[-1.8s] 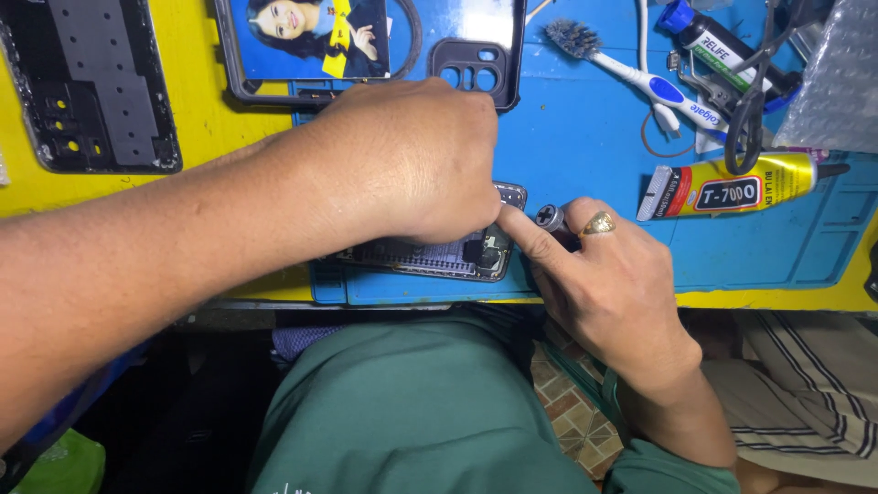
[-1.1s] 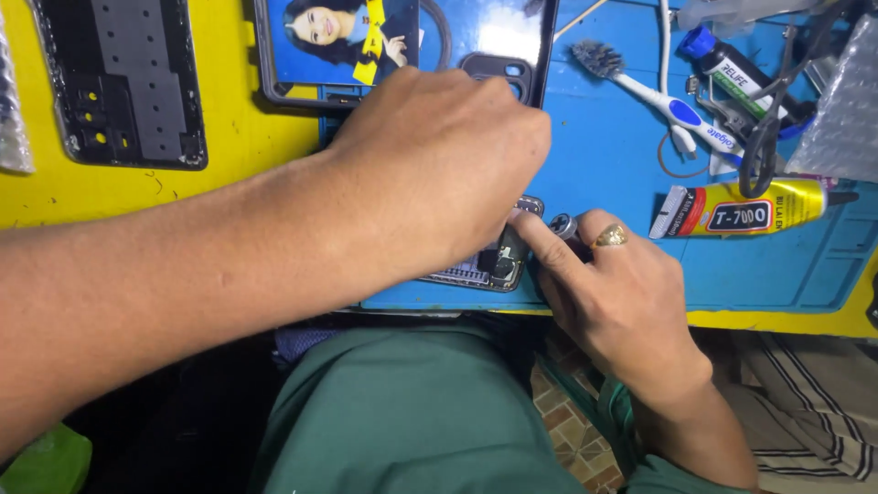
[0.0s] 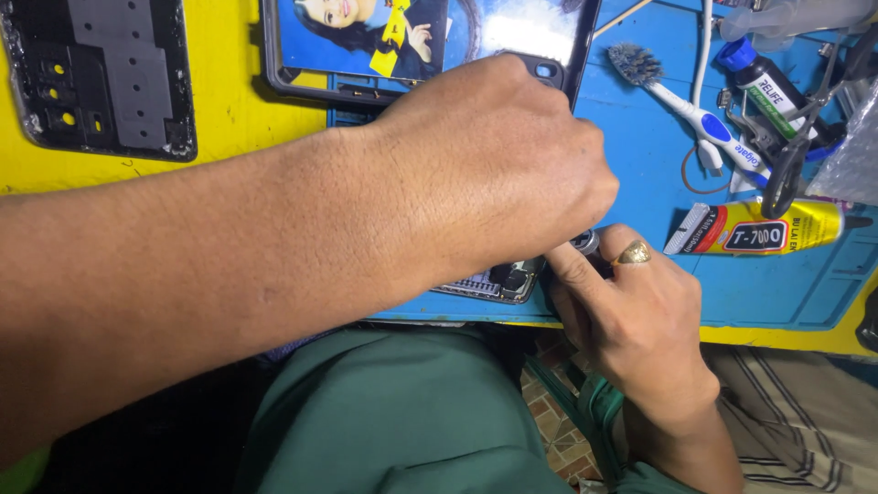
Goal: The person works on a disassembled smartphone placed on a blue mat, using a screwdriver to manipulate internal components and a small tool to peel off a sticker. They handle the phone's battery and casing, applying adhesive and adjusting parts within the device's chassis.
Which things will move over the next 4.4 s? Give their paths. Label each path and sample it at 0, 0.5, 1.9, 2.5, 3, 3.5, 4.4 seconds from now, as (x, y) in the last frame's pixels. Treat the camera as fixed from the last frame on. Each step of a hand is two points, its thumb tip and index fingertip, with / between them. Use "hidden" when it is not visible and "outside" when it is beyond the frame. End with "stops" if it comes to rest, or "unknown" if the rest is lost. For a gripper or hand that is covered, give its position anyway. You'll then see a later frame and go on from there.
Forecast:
disassembled smartphone: (487, 281) (470, 272) (506, 291) (342, 166) (349, 174) (348, 169) (508, 283)
left hand: (503, 197)/(510, 232) (503, 188)/(505, 214) (516, 219)/(548, 192) (521, 222)/(566, 194) (513, 211)/(550, 199) (508, 207)/(545, 174) (479, 196)/(507, 199)
right hand: (567, 259)/(544, 223) (572, 259)/(542, 223) (567, 256)/(547, 234) (567, 256)/(557, 245) (563, 253)/(561, 245) (565, 256)/(546, 229) (584, 271)/(539, 229)

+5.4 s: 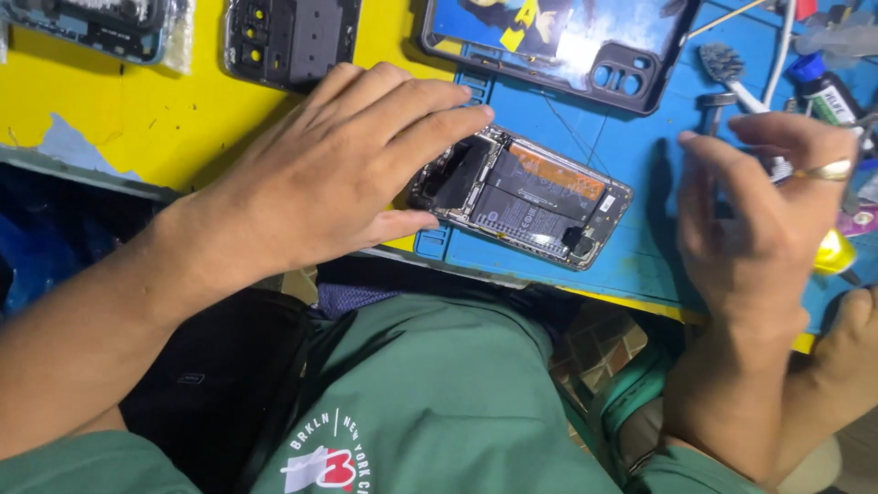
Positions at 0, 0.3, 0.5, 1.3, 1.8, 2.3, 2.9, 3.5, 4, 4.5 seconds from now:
disassembled smartphone: (519, 196) (517, 195) (512, 195) (539, 214) (630, 102) (667, 101) (628, 136) (617, 136) (600, 144) (585, 136)
silver precision screwdriver: (711, 130) (694, 138) stops
yellow T-7000 glue tube: (823, 244) (805, 222) stops
left hand: (425, 230)/(481, 116) (426, 228)/(495, 111) (423, 227)/(508, 108) (444, 149)/(563, 151) (584, 156)/outside (635, 197)/(647, 125) (615, 240)/(611, 167) (630, 248)/(646, 212) (605, 249)/(606, 194) (583, 257)/(568, 174)
right hand: (705, 147)/(688, 138) (636, 180)/(650, 143) (605, 198)/(631, 142) (583, 235)/(622, 67) (655, 193)/(796, 52) (720, 264)/(780, 197) (650, 257)/(672, 261) (669, 267)/(684, 259) (669, 266)/(685, 256) (682, 269)/(694, 254)

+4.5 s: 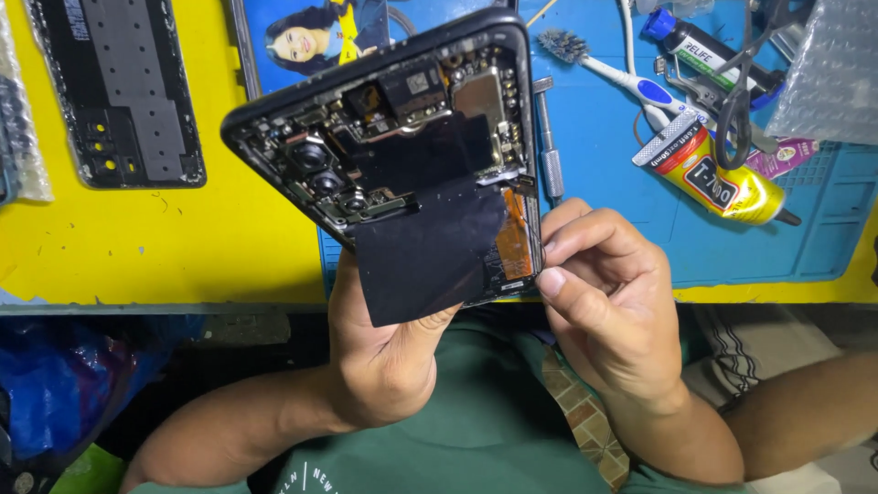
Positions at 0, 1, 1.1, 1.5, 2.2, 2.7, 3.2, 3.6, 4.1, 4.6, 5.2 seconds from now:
disassembled smartphone: (412, 172) (464, 176) (466, 179) (459, 186) (488, 216) (501, 226) (499, 249) (503, 244) (506, 251) (509, 267) (513, 259)
left hand: (458, 286)/(403, 214) (459, 279)/(436, 218) (464, 272)/(443, 219) (462, 278)/(445, 225) (474, 296)/(467, 225) (505, 302)/(479, 242) (521, 311)/(459, 254) (525, 307)/(456, 250) (531, 316)/(472, 251) (527, 319)/(476, 269) (517, 319)/(460, 253)
right hand: (547, 279)/(556, 260) (520, 268)/(535, 259) (524, 267)/(536, 257) (524, 268)/(545, 232) (541, 259)/(571, 206) (552, 253)/(586, 204) (561, 270)/(578, 236) (561, 304)/(609, 281) (575, 287)/(608, 262) (556, 300)/(613, 274) (586, 284)/(602, 254)

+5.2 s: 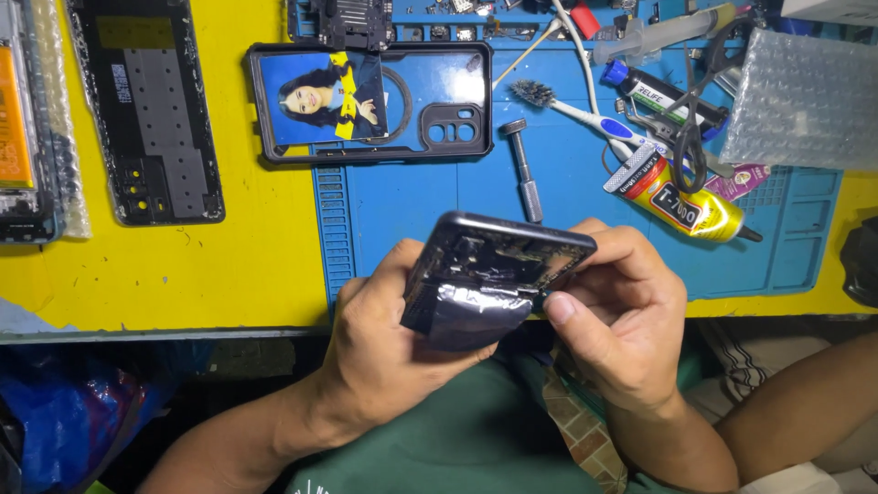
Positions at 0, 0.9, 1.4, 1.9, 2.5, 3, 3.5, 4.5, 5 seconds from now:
disassembled smartphone: (491, 279) (499, 294) (488, 240) (679, 5) outside outside (671, 10) (562, 90) (453, 169)
left hand: (498, 333)/(445, 274) (509, 329)/(465, 280) (506, 291)/(449, 243) (676, 119)/(597, 18) outside outside (777, 6)/outside (554, 108)/(563, 55) (433, 199)/(454, 153)
right hand: (554, 298)/(568, 272) (558, 294)/(575, 270) (550, 236)/(563, 221) (758, 29)/outside outside outside outside (661, 86)/(647, 47) (537, 266)/(519, 260)

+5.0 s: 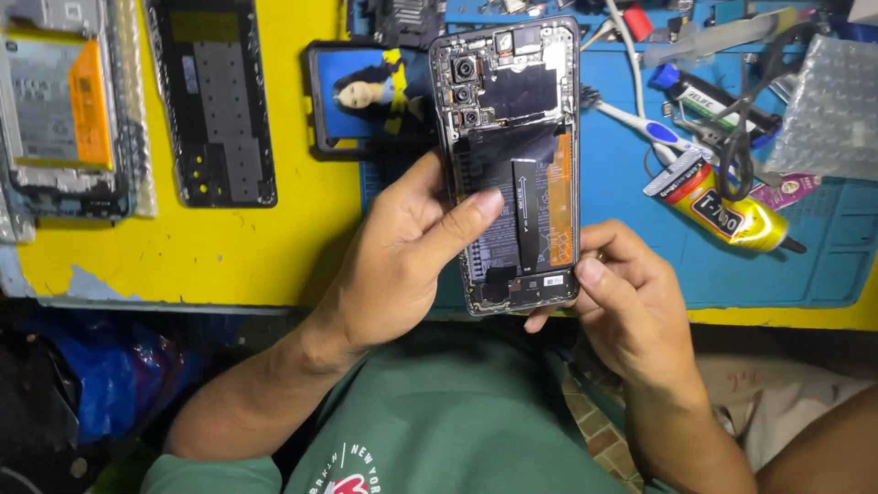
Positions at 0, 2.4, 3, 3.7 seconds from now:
disassembled smartphone: (508, 167) (498, 272) (492, 275) (488, 295)
small black motherboard cover: (409, 19) hidden (389, 197) (370, 189)
right hand: (583, 266)/(563, 259) (534, 338)/(543, 283) (531, 346)/(547, 287) (510, 375)/(532, 319)

